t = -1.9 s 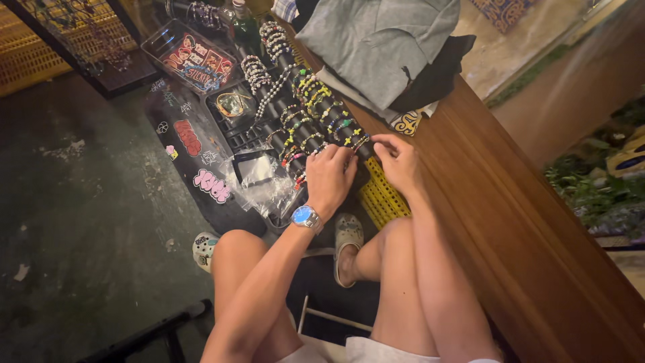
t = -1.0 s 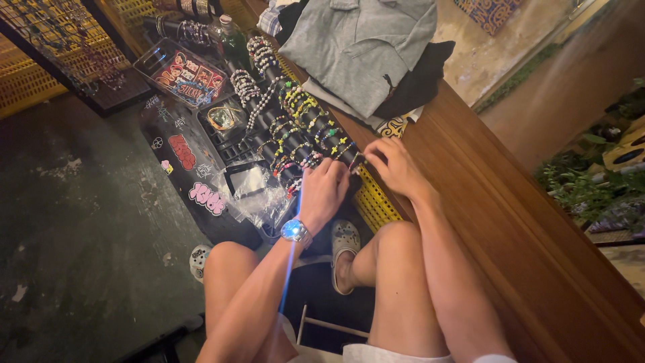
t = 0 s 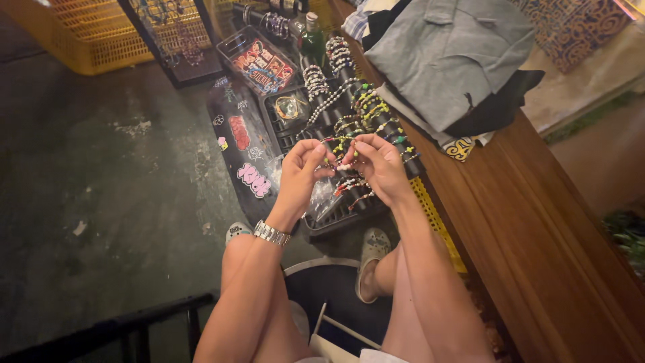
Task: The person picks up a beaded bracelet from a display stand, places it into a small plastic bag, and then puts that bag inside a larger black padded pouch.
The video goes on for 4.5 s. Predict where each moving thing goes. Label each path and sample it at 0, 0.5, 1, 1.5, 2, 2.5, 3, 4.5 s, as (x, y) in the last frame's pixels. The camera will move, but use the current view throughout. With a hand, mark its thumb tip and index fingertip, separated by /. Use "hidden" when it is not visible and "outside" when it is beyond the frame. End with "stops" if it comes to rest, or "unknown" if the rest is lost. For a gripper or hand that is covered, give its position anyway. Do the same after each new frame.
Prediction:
beaded bracelet with white cross charm: (341, 154) (337, 153) (345, 155) (358, 153) (351, 153) (346, 149) (349, 160) (356, 158)
small clear plastic zip bag: hidden hidden hidden hidden (325, 193) (327, 130) (342, 139) (345, 165)
left hand: (322, 147)/(324, 148) (324, 143)/(326, 144) (329, 143)/(331, 143) (334, 207)/(330, 198) (324, 200)/(323, 201) (321, 142)/(316, 138) (337, 146)/(341, 146) (343, 181)/(346, 154)
right hand: (357, 143)/(353, 142) (352, 142)/(348, 141) (360, 142)/(354, 140) (369, 138)/(363, 137) (360, 138)/(354, 137) (356, 135)/(351, 130) (341, 143)/(345, 141) (366, 143)/(363, 133)

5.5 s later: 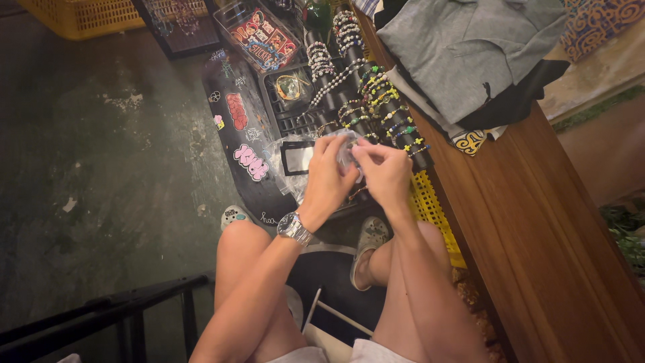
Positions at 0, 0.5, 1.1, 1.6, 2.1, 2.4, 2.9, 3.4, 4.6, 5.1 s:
beaded bracelet with white cross charm: (352, 154) (351, 159) (350, 159) (366, 160) (361, 162) (349, 162) (376, 174) (358, 180) (362, 172) (522, 205)
small clear plastic zip bag: (347, 153) (349, 149) (364, 143) (369, 141) (370, 138) (363, 143) (380, 151) (357, 149) (357, 146) (529, 181)
left hand: (354, 167)/(348, 136) (353, 166)/(351, 134) (322, 128)/(312, 114) (337, 141)/(335, 139) (331, 136)/(335, 134) (321, 132)/(323, 129) (354, 154)/(341, 117) (337, 131)/(342, 132) (319, 119)/(345, 119) (325, 121)/(352, 126)
right hand: (354, 150)/(356, 147) (360, 154)/(359, 140) (381, 144)/(383, 131) (402, 137)/(416, 120) (434, 120)/(409, 120) (399, 137)/(405, 132) (393, 133)/(395, 129) (417, 125)/(379, 130) (389, 149)/(378, 135) (559, 203)/(556, 194)

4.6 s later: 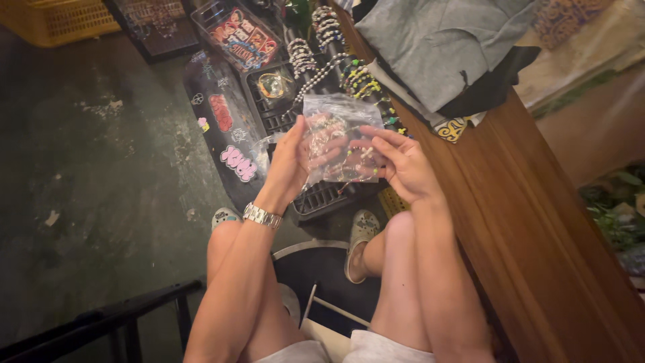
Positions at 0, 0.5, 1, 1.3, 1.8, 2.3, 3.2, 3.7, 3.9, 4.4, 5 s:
beaded bracelet with white cross charm: (347, 164) (498, 188) (500, 213) (514, 217) (508, 219) (509, 224) (504, 218) stops
small clear plastic zip bag: (341, 139) (505, 164) (510, 203) (521, 205) (520, 205) (524, 212) (514, 200) stops
blue-beaded bracelet with butterfly charm: hidden (398, 142) (398, 142) (398, 142) (398, 142) (398, 142) (398, 142) (398, 142) (399, 146) (406, 156) (378, 118)
left hand: (302, 114)/(328, 114) (308, 116)/(336, 121) (395, 149)/(406, 153) (506, 217)/(519, 182) (497, 212)/(513, 192) (497, 215)/(519, 196) (433, 197)/(436, 184) (373, 168)/(367, 164) (390, 158)/(385, 154) (398, 168)/(393, 165) (356, 114)/(364, 107)
right hand: (373, 141)/(361, 128) (537, 184)/(534, 175) (527, 215)/(530, 212) (527, 224)/(569, 219) (510, 231)/(546, 216) (511, 234)/(546, 226) (505, 183)/(547, 164) (412, 155)/(415, 151) (419, 143)/(413, 134) (418, 149)/(417, 144) (405, 102)/(392, 104)

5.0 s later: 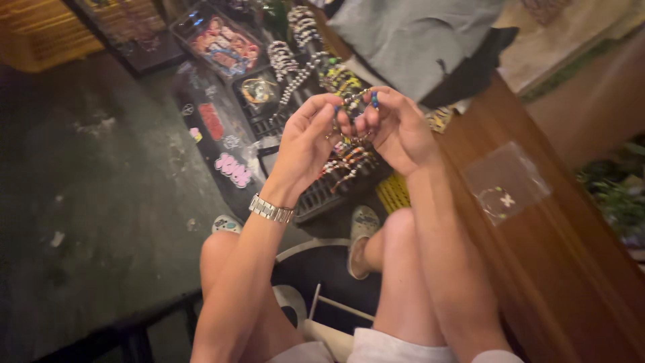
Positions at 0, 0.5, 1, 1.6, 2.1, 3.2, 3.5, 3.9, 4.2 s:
blue-beaded bracelet with butterfly charm: (356, 111) (304, 112) (309, 113) (282, 106) (298, 112) (299, 117) stops
left hand: (330, 109)/(339, 101) (277, 110)/(282, 93) (284, 108)/(289, 96) (269, 104)/(262, 88) (293, 114)/(283, 99) (272, 105)/(284, 105) stops
right hand: (380, 93)/(369, 96) (329, 95)/(311, 98) (332, 105)/(317, 95) (313, 110)/(298, 112) (314, 107)/(307, 102) (321, 113)/(311, 103) stops

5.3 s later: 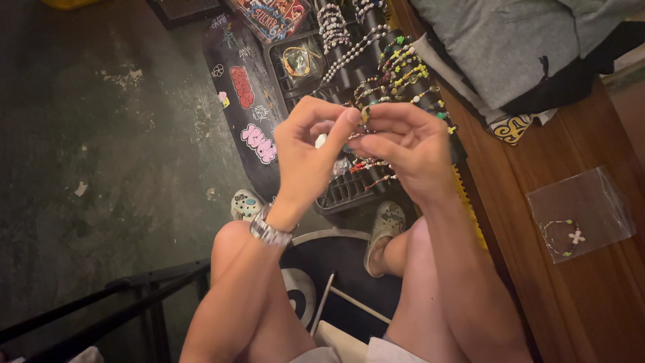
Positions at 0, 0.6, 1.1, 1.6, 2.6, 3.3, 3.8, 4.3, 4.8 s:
blue-beaded bracelet with butterfly charm: (361, 123) (390, 157) (394, 164) (365, 151) (375, 156) (379, 144) (389, 149) stops
left hand: (357, 113)/(356, 113) (349, 141)/(364, 140) (372, 166)/(368, 145) (353, 130)/(353, 118) (382, 151)/(379, 118) (358, 139)/(361, 124) (361, 141)/(371, 132) (359, 139)/(372, 132) (354, 136)/(370, 131)
right hand: (364, 144)/(370, 113) (425, 144)/(402, 114) (430, 151)/(407, 120) (394, 166)/(379, 130) (405, 152)/(390, 116) (399, 151)/(392, 131) (417, 129)/(397, 126) stops

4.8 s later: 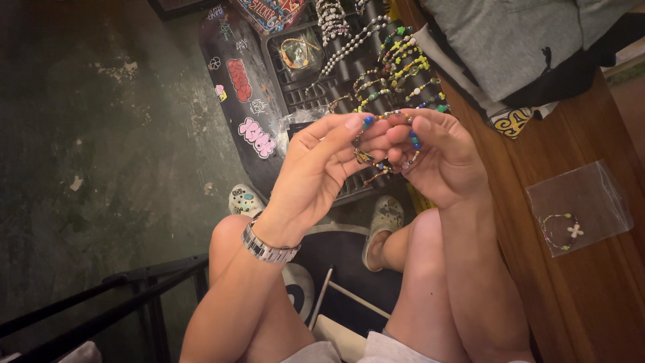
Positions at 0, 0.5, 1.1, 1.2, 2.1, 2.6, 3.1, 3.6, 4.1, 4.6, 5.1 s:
blue-beaded bracelet with butterfly charm: (387, 141) (378, 147) (380, 142) (383, 142) (371, 141) (369, 126) (367, 121) (362, 115) (362, 118) (341, 135) (344, 144)
left hand: (355, 126)/(371, 121) (368, 135)/(372, 133) (358, 123)/(367, 121) (357, 124)/(370, 122) (371, 131)/(367, 116) (370, 116)/(375, 93) (365, 118)/(358, 101) (330, 94)/(344, 99) (337, 105)/(346, 91) (347, 101)/(353, 100) (360, 116)/(352, 126)
right hand: (415, 122)/(402, 118) (371, 167)/(366, 129) (409, 134)/(390, 115) (414, 133)/(395, 116) (373, 150)/(373, 133) (359, 130)/(357, 122) (391, 111)/(373, 98) (397, 106)/(375, 102) (395, 118)/(375, 107) (354, 139)/(352, 126) (349, 138)/(342, 129)

